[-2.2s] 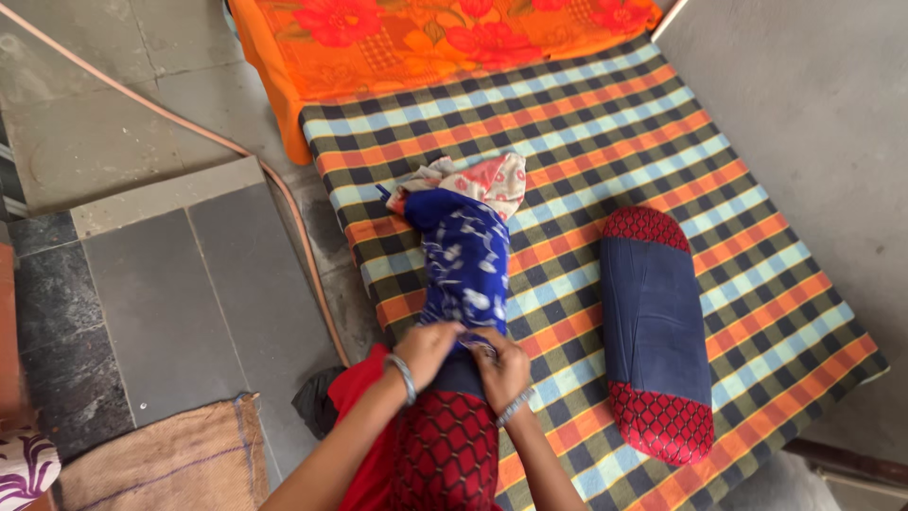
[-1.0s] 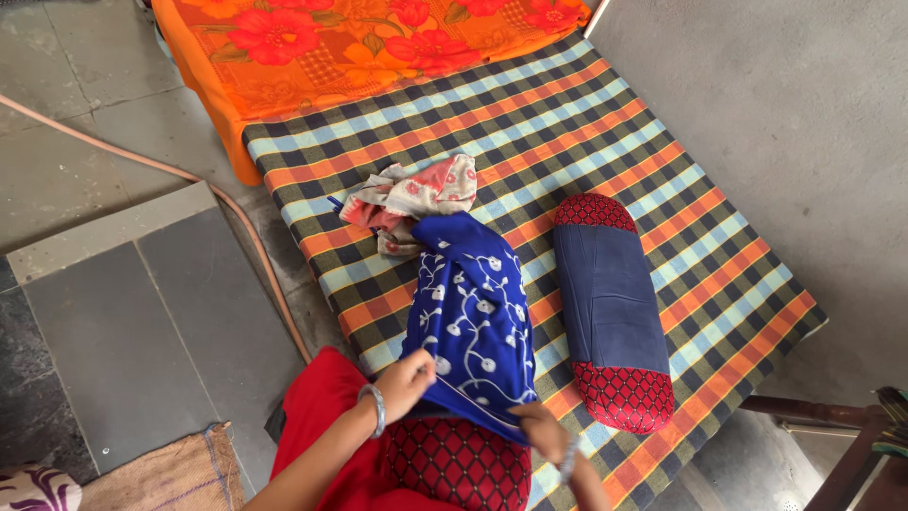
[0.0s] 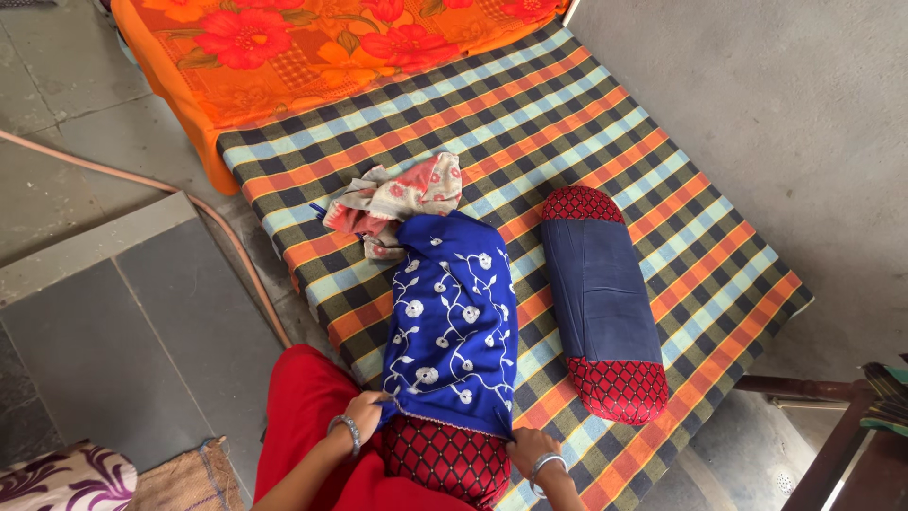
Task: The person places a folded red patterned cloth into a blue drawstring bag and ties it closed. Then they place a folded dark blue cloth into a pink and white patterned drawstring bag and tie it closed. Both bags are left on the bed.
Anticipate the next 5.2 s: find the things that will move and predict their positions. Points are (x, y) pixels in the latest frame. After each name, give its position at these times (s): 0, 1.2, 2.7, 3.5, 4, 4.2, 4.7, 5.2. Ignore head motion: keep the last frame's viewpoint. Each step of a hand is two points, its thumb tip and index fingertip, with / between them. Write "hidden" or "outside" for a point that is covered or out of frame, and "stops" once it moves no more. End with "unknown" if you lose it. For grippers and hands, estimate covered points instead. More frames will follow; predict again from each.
blue cover with white floral embroidery: (453, 326) (464, 258) (434, 282) (387, 235) (421, 233) (417, 223) (455, 225) (458, 222)
navy bolster pillow with red patterned ends: (450, 390) (501, 315) (454, 216) (456, 221) (485, 217) (502, 227) (466, 197) (482, 217)
left hand: (383, 402)/(392, 395) (487, 320)/(484, 305) (390, 249)/(375, 259) (475, 211)/(474, 188) (502, 237)/(519, 186) (447, 272)/(490, 227) (485, 177)/(492, 205) (474, 155)/(467, 161)
right hand: (514, 444)/(517, 444) (620, 263)/(617, 268) (521, 186)/(498, 168) (506, 191)/(480, 194) (442, 234)/(438, 248) (424, 231)/(414, 250) (475, 217)/(482, 204) (492, 188)/(483, 176)

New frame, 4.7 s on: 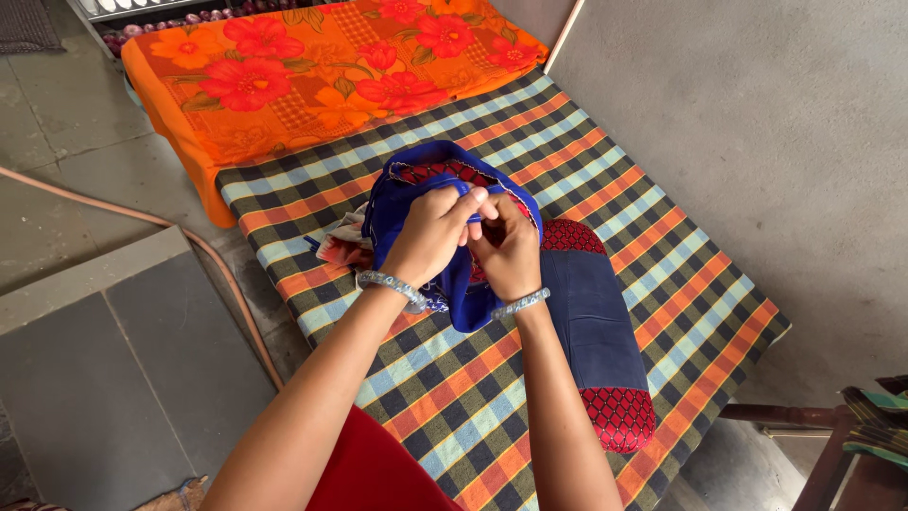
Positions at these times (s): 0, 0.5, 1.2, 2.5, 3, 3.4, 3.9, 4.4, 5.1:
blue cover with white floral embroidery: (451, 238) (454, 236) (445, 232) (443, 233) (439, 229) (451, 252) (442, 251) (434, 246) (443, 236)
navy bolster pillow with red patterned ends: (461, 213) (476, 232) (470, 227) (476, 233) (476, 228) (488, 240) (478, 239) (462, 220) (467, 232)
left hand: (479, 194)/(485, 220) (469, 174)/(462, 180) (466, 220)/(477, 210) (461, 180)/(471, 194) (425, 187)/(435, 185) (477, 223)/(482, 246) (467, 216)/(454, 243) (495, 229)/(496, 239) (461, 185)/(478, 196)
right hand: (469, 231)/(476, 219) (485, 205)/(477, 193) (486, 179)/(477, 175) (509, 193)/(503, 213) (540, 180)/(545, 211) (536, 159)/(530, 196) (547, 162)/(532, 187) (467, 162)/(466, 188) (469, 192)/(472, 180)

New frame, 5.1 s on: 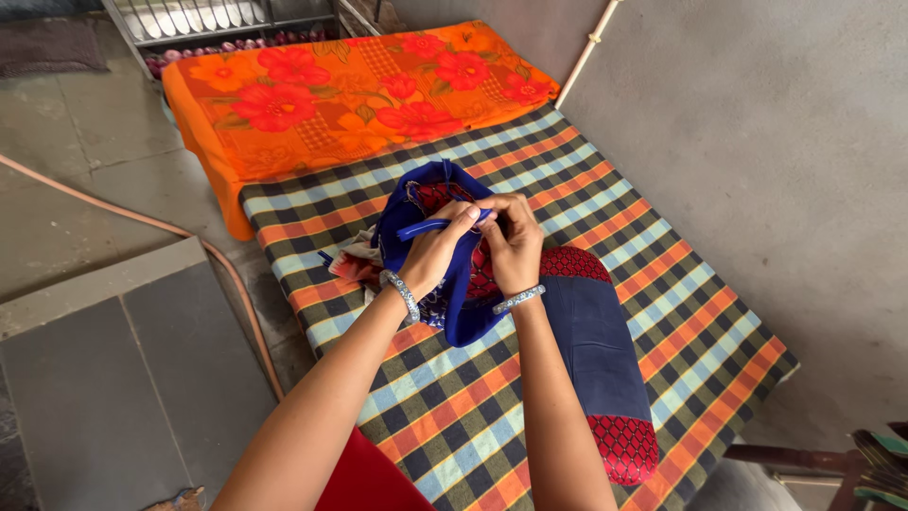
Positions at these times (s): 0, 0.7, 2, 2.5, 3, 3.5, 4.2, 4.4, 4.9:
navy bolster pillow with red patterned ends: (475, 253) (477, 255) (475, 257) (470, 256) (467, 259) (466, 263) (470, 256) (453, 212) (446, 210)
left hand: (471, 208)/(487, 219) (477, 216)/(477, 223) (472, 227)/(476, 216) (469, 226)/(466, 232) (472, 222)/(471, 225) (466, 223)/(472, 220) (479, 227)/(451, 171) (438, 209)/(438, 174) (416, 199)/(385, 213)
right hand: (478, 215)/(482, 204) (495, 216)/(494, 216) (486, 202)/(496, 196) (488, 224)/(489, 213) (473, 229)/(494, 218) (481, 235)/(489, 237) (481, 209)/(491, 187) (483, 211)/(481, 189) (479, 210)/(475, 194)

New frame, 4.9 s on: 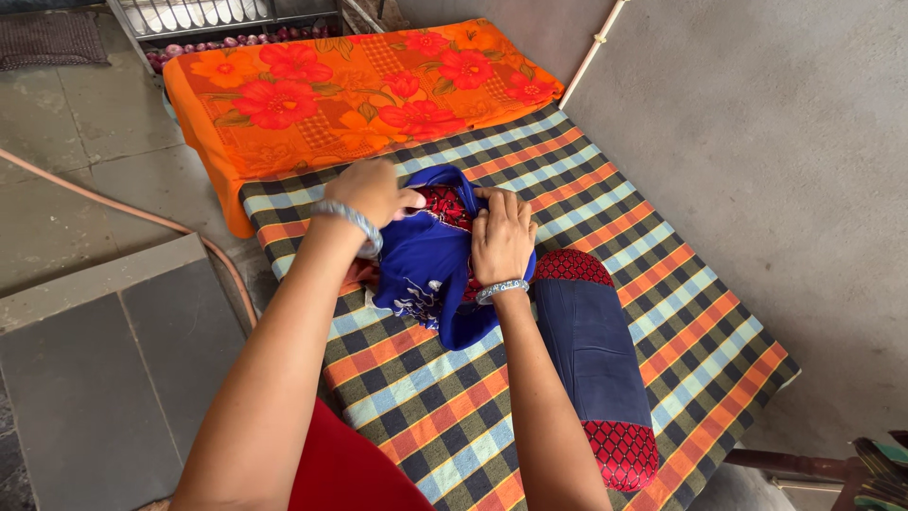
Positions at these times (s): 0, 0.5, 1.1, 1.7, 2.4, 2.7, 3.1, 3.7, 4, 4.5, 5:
navy bolster pillow with red patterned ends: (448, 213) (476, 270) (490, 258) (487, 260) (502, 264) (491, 264) (476, 265) (477, 270) (471, 275) (468, 272) (462, 256)
left hand: (418, 201)/(386, 216) (475, 198)/(484, 215) (481, 202)/(487, 214) (486, 210)/(491, 223) (502, 247)/(506, 256) (495, 236)/(491, 248) (482, 227)/(486, 232) (462, 244)/(477, 227) (460, 241)/(471, 200) (458, 233)/(458, 220) (455, 222)/(462, 216)
right hand: (482, 213)/(478, 197) (488, 216)/(488, 201) (484, 311)/(492, 298) (513, 254)/(503, 259) (489, 175)/(478, 175) (493, 201)/(508, 177) (476, 242)/(494, 231) (491, 229)/(493, 223) (485, 228)/(488, 222) (479, 248)/(478, 241) (493, 245)/(490, 252)

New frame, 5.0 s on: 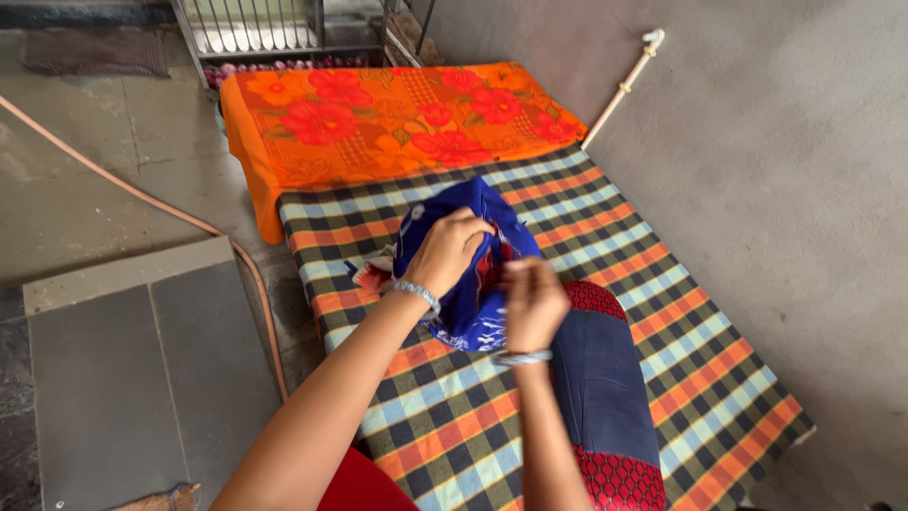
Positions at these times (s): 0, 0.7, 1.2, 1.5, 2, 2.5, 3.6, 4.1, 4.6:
blue cover with white floral embroidery: (467, 264) (476, 281) (468, 271) (467, 270) (472, 274) (474, 267) stops
left hand: (484, 234)/(491, 229) (507, 260)/(512, 258) (505, 241)/(502, 238) (507, 238)/(502, 221) (498, 238)/(504, 230) (511, 231)/(494, 234) (496, 229)/(497, 231) (492, 233)/(498, 232) (482, 229)/(493, 227)
right hand: (519, 258)/(516, 264) (521, 218)/(524, 220) (505, 234)/(515, 226) (516, 243)/(519, 238) (525, 232)/(518, 221) (497, 250)/(513, 247) (527, 286)/(548, 286) (515, 247)/(515, 244) (529, 249)/(532, 250)

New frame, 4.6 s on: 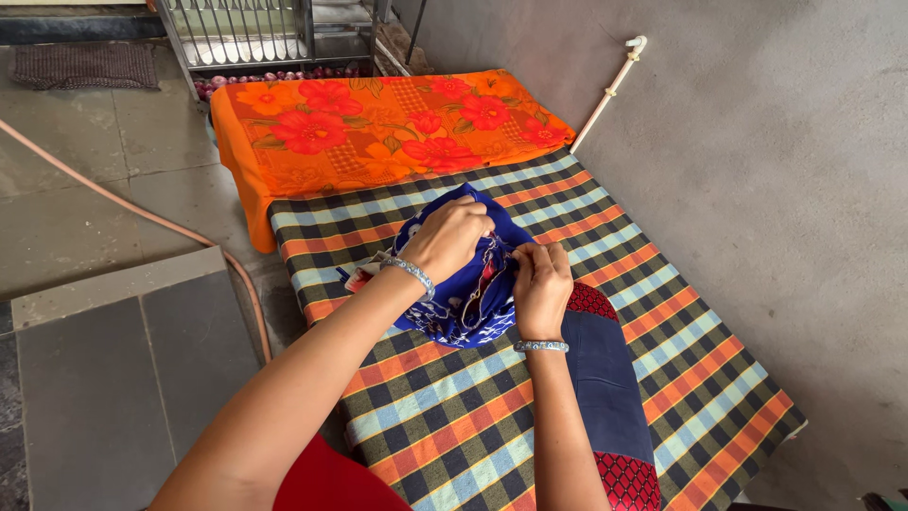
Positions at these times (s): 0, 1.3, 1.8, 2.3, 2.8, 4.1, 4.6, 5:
left hand: (473, 232)/(485, 231) (506, 254)/(498, 250) (501, 248)/(489, 243) (495, 248)/(486, 248) (500, 238)/(499, 249) (497, 246)/(490, 248) (497, 251)/(491, 235) (491, 248)/(491, 240)
right hand: (520, 251)/(523, 252) (511, 235)/(507, 236) (502, 235)/(496, 240) (504, 237)/(507, 232) (512, 244)/(518, 237) (506, 248)/(511, 242) (503, 249)/(505, 245) (499, 249)/(498, 246)

